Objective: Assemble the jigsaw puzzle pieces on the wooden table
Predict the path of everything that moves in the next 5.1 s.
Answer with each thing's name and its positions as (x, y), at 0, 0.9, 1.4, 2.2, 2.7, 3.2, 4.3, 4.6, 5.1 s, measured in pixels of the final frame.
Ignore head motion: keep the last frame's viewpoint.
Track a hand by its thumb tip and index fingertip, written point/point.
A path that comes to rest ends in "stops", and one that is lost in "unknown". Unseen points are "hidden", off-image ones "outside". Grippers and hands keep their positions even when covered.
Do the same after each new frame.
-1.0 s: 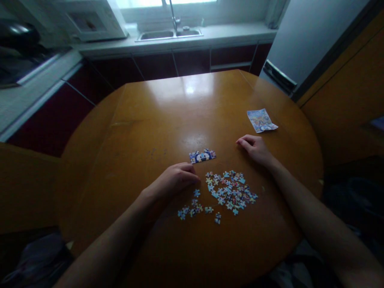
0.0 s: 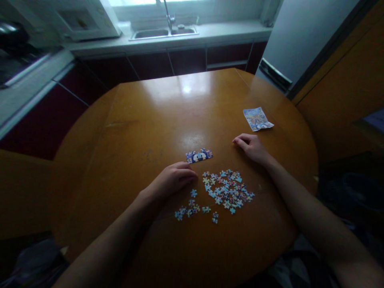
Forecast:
small jigsaw piece: hidden hidden hidden (249, 194) (252, 194) (212, 151) (197, 150) stops
left hand: (194, 178)/(197, 180) (194, 178)/(197, 180) (195, 178)/(197, 179) (195, 179)/(198, 180) (195, 176)/(198, 177) (192, 168)/(197, 157) stops
right hand: (235, 139)/(233, 144) (235, 139)/(233, 144) (235, 139)/(233, 144) (253, 192)/(249, 194) (255, 194)/(255, 199) (215, 151)/(214, 151) (200, 150)/(198, 153) stops

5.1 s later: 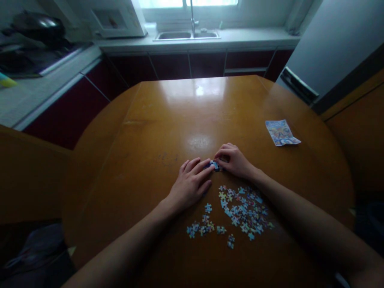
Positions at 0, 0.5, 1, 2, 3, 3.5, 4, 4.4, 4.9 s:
left hand: (209, 181)/(215, 168) (209, 181)/(215, 168) (208, 180)/(215, 168) (206, 176)/(210, 164) (201, 170)/(208, 164) (202, 172)/(209, 165) (202, 171)/(208, 161) stops
right hand: (217, 160)/(216, 162) (224, 156)/(217, 158) (225, 159)/(217, 162) (224, 159)/(218, 164) (233, 148)/(227, 152) stops

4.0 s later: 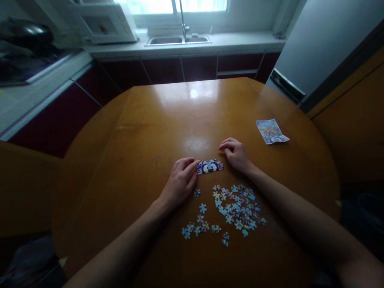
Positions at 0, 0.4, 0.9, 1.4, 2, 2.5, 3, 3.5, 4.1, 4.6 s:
small jigsaw piece: hidden hidden hidden hidden (227, 189) (222, 186) (219, 159) stops
right hand: (225, 148)/(220, 151) (225, 148)/(220, 151) (225, 148)/(219, 150) (235, 147)/(230, 146) (227, 191)/(227, 191) (225, 187)/(223, 191) (221, 158)/(218, 160) (221, 159)/(218, 162) (223, 160)/(216, 163) (225, 159)/(216, 161)

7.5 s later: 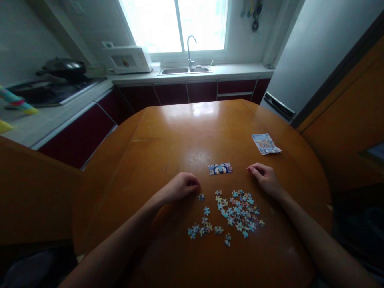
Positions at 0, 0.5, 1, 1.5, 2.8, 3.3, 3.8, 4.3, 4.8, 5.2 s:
small blue jigsaw piece: (201, 197) (202, 198) (203, 198) (210, 201) stops
left hand: (200, 188)/(201, 190) (201, 199)/(203, 198) (202, 198)/(202, 198) (210, 198)/(209, 198) (212, 205)/(212, 200) (212, 205)/(211, 202) (210, 205)/(209, 204) (209, 226)/(210, 225) (209, 227)/(210, 223) (212, 225)/(213, 218)

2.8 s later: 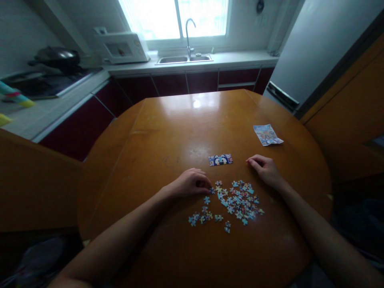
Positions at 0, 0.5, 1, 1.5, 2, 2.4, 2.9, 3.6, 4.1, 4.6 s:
left hand: (211, 194)/(211, 190) (211, 194)/(210, 192) (209, 195)/(208, 193) (208, 214)/(210, 213) (208, 215)/(210, 211) (211, 213)/(212, 207) (209, 181)/(209, 183) (210, 182)/(210, 185) (210, 185)/(211, 187) (198, 215)/(202, 217)

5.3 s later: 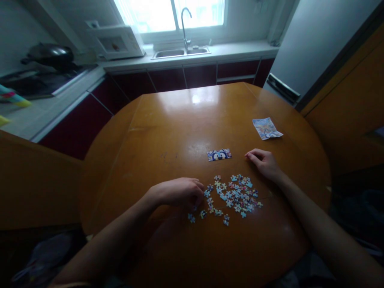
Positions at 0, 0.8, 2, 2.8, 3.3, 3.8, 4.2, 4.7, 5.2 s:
small blue jigsaw piece: (195, 209) (200, 151) (209, 149) stops
left hand: (194, 206)/(195, 210) (200, 152)/(203, 148) (208, 149)/(210, 148) (209, 148)/(210, 148) (210, 149)/(210, 149) (204, 151)/(211, 153) (201, 150)/(209, 149) (204, 152)/(211, 154) (198, 149)/(205, 147)
right hand: (248, 154)/(246, 158) (246, 156)/(245, 160) (228, 139)/(226, 142) (227, 139)/(226, 143) (227, 140)/(225, 143) (227, 140)/(225, 144) (227, 140)/(225, 144) (229, 139)/(227, 142) (234, 135)/(231, 138)

